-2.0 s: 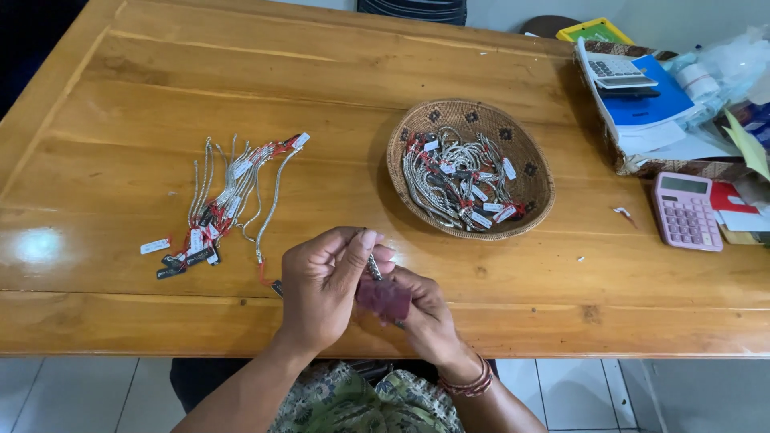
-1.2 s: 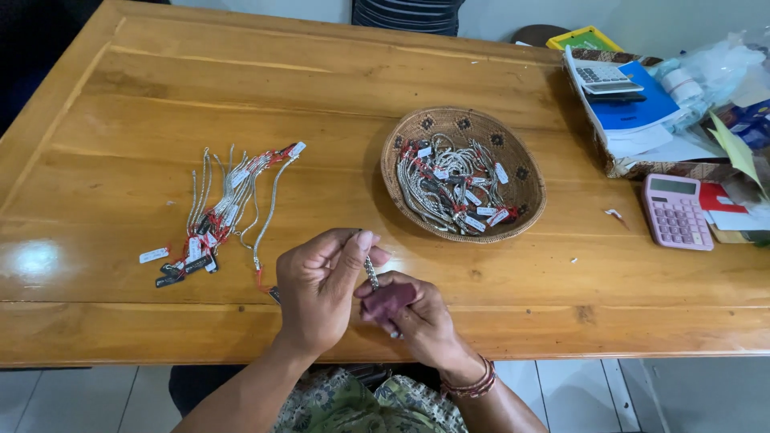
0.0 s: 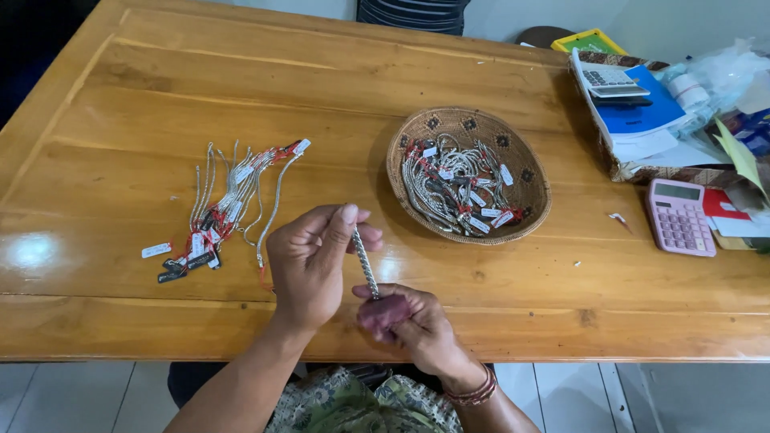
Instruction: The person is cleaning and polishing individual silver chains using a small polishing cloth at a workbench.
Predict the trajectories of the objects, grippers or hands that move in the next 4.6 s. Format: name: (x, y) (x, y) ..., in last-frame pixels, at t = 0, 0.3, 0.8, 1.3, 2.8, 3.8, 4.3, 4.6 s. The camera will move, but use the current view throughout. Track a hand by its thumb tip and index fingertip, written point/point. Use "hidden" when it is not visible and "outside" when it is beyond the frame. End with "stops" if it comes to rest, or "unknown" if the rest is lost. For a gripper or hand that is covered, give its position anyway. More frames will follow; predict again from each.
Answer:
maroon polishing cloth: (383, 315) (385, 309) (383, 323) (389, 315) (390, 300) (404, 285) (397, 284) (412, 275)
thick braided silver chain: (366, 265) (359, 259) (354, 258) (351, 266) (374, 271) (386, 267) (388, 259) (395, 260)
left hand: (346, 211)/(365, 217) (335, 205)/(355, 213) (326, 191)/(347, 199) (325, 195)/(357, 208) (363, 226)/(388, 239) (376, 243)/(404, 248) (386, 254)/(414, 254) (395, 259)/(420, 248)
right hand: (386, 316)/(374, 326) (388, 305)/(374, 317) (378, 324)/(366, 337) (389, 321)/(370, 318) (386, 304)/(382, 317) (403, 291)/(390, 301) (398, 283)/(390, 293) (403, 272)/(407, 302)

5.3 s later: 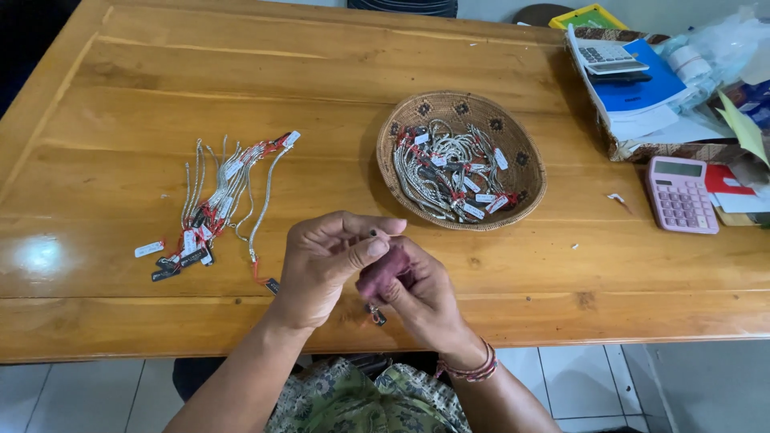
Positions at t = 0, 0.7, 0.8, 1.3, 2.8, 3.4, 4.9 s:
maroon polishing cloth: (381, 272) (389, 272) (390, 274) (386, 283) (369, 322) (372, 332) (401, 283)
thick braided silver chain: (374, 236) (385, 245) (387, 247) hidden (355, 273) (345, 285) hidden
left hand: (391, 241)/(394, 225) (394, 247)/(397, 247) (389, 243)/(392, 245) (382, 259)/(398, 257) (334, 221)/(345, 237) (310, 215)/(324, 233) (388, 282)/(396, 296)
right hand: (372, 274)/(363, 271) (393, 262)/(384, 290) (389, 268)/(380, 294) (391, 269)/(384, 299) (371, 311)/(361, 325) (371, 321)/(359, 328) (398, 278)/(402, 291)

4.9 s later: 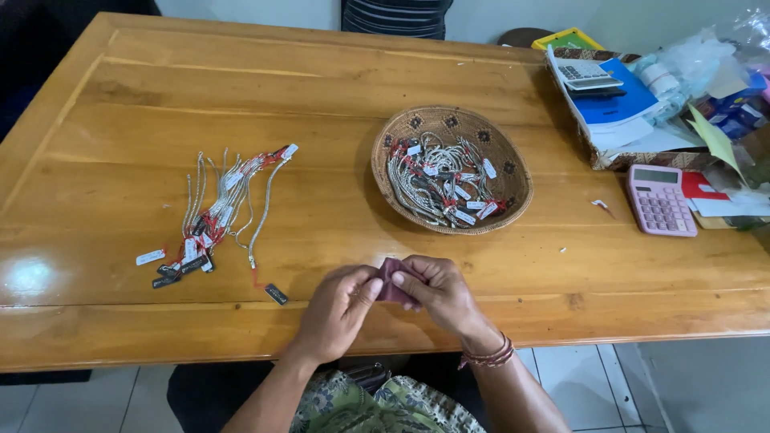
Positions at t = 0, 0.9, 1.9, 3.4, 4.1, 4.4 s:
maroon polishing cloth: (396, 281) (380, 272) (399, 283) (393, 282) (402, 274) (401, 268)
left hand: (383, 279)/(392, 295) (378, 289)/(388, 288) (384, 293)/(388, 303) (375, 284)/(386, 275) (390, 288)/(396, 295) (386, 289)/(390, 274)
right hand: (393, 277)/(397, 290) (395, 243)/(385, 239) (390, 263)/(389, 287) (386, 277)/(392, 273) (383, 269)/(391, 269) (393, 260)/(390, 266)

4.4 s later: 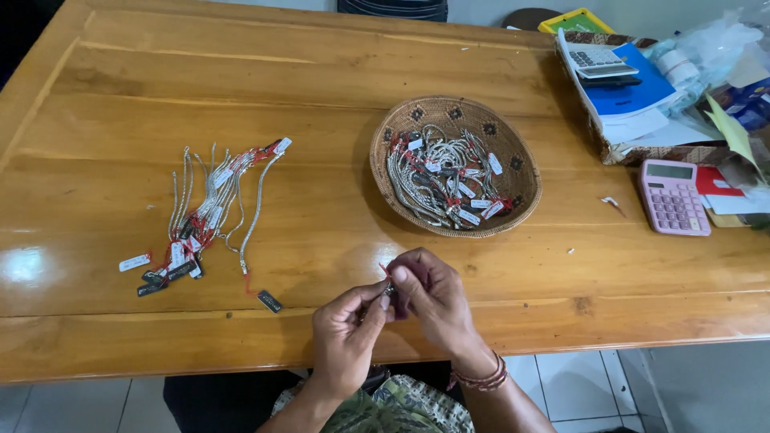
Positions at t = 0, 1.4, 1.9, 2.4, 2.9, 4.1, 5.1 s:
maroon polishing cloth: (403, 279) (408, 267) (398, 287) (392, 292) (403, 278) (385, 281) (378, 271)
thick braided silver chain: (389, 289) (399, 289) (397, 290) (395, 292) (392, 293) (368, 299) (359, 304)
left hand: (388, 302)/(392, 284) (396, 297)/(411, 298) (396, 300)/(401, 310) (387, 304)/(385, 315) (387, 301)/(397, 305) (364, 279)/(386, 281) (351, 263)/(371, 271)
right hand: (395, 272)/(391, 275) (412, 269)/(408, 273) (402, 276)/(392, 283) (389, 286)/(388, 286) (407, 263)/(409, 290) (395, 282)/(392, 277) (376, 292)/(376, 286)

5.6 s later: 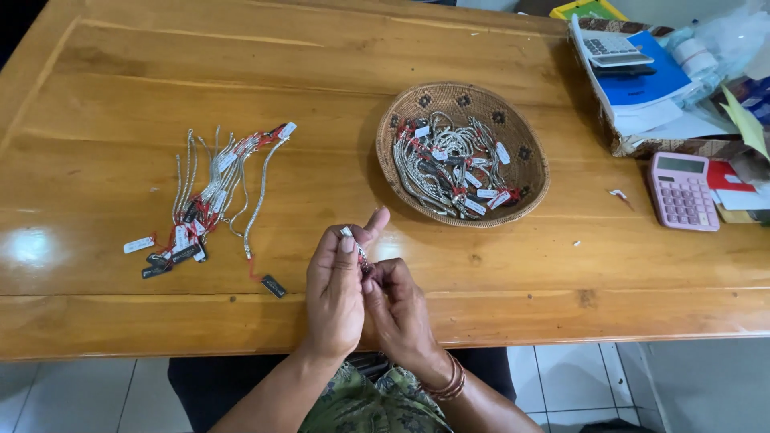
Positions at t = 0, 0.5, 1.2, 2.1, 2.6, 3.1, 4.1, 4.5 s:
maroon polishing cloth: (373, 274) (342, 231) (286, 130) (329, 126) (283, 198) (287, 174) (440, 187) hidden
thick braided silver chain: (361, 255) (300, 246) (282, 195) (285, 191) (277, 208) (282, 204) (297, 167) (296, 128)
left hand: (347, 241)/(364, 251) (261, 254)/(261, 241) (282, 234)/(272, 240) (271, 241)/(269, 235) (270, 240)/(269, 241) (270, 238)/(271, 242) (314, 196)/(295, 151) (319, 183)/(290, 136)
right hand: (369, 283)/(368, 283) (342, 240)/(336, 230) (294, 127)/(291, 121) (312, 144)/(307, 141) (276, 199)/(272, 198) (285, 171)/(299, 159) (429, 197)/(433, 190) (433, 203)/(439, 202)

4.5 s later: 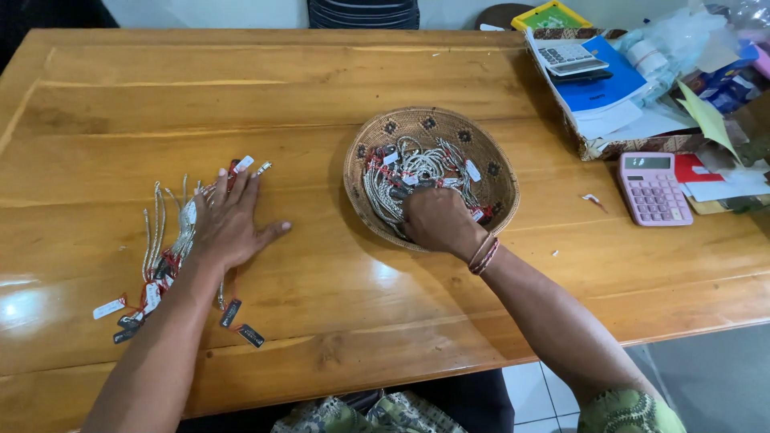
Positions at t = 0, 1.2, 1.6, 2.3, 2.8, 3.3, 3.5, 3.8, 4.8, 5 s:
maroon polishing cloth: hidden (387, 249) hidden hidden hidden (371, 322) (364, 332) (366, 316) (338, 292) (399, 257)
thick braided silver chain: (261, 170) (243, 222) stops
thin round silver chain: hidden (354, 253) (365, 268) (372, 273) (356, 287) (368, 284) (368, 284) (368, 284) (369, 280) (355, 295)
left hand: (290, 222)/(258, 177) (293, 396)/(268, 322) (361, 303)/(344, 254) (342, 298)/(342, 292) (327, 316)/(315, 299) (359, 323)/(351, 295) (345, 310)/(347, 306) (377, 340)/(373, 318) (323, 321)/(317, 334) (319, 325)/(317, 333)
right hand: (408, 228)/(415, 226) (386, 257)/(379, 264) (387, 272)/(383, 272) (412, 261)/(418, 256) (402, 269)/(393, 250) (370, 314)/(366, 311) (367, 323)/(363, 301) (370, 315)/(361, 308) (337, 303)/(332, 314) (397, 269)/(392, 271)

